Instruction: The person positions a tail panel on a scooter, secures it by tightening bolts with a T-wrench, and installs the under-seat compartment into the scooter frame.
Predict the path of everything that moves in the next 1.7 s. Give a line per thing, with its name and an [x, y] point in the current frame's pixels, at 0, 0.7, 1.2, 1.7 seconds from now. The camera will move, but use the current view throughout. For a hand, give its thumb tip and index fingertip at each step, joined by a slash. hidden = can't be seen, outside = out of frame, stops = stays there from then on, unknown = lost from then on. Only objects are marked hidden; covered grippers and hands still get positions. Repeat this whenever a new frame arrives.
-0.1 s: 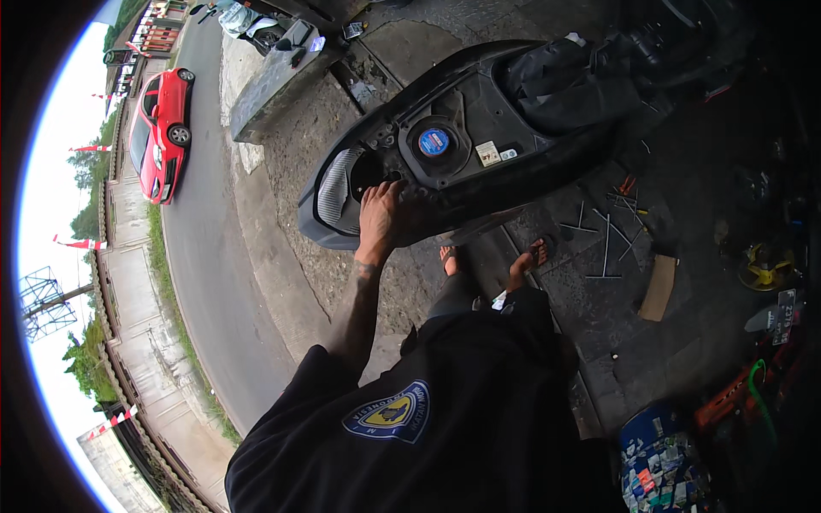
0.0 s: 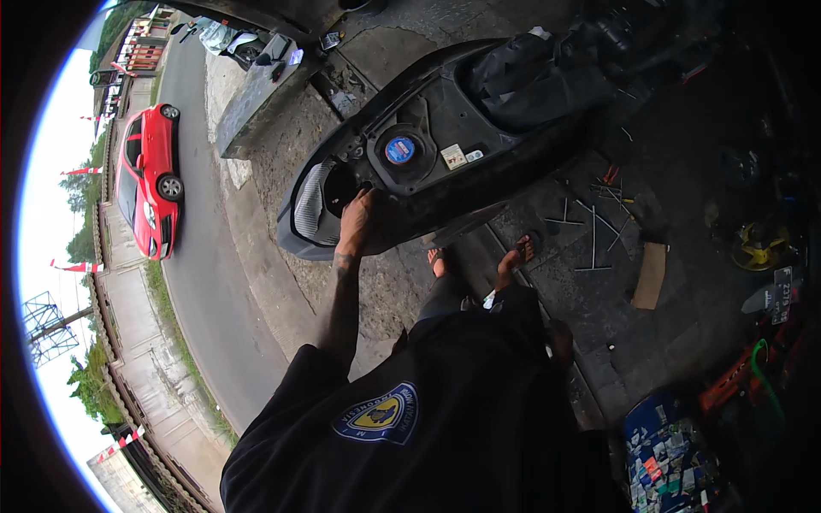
small metal bolt: hidden hidden [604, 281] [639, 127]
left hand: [386, 204]/[383, 200] [375, 212]/[367, 207] [381, 206]/[370, 207] [345, 231]/[346, 227]
right hand: [553, 321]/[548, 323] [551, 337]/[548, 333] [603, 272]/[605, 279] [637, 124]/[638, 122]

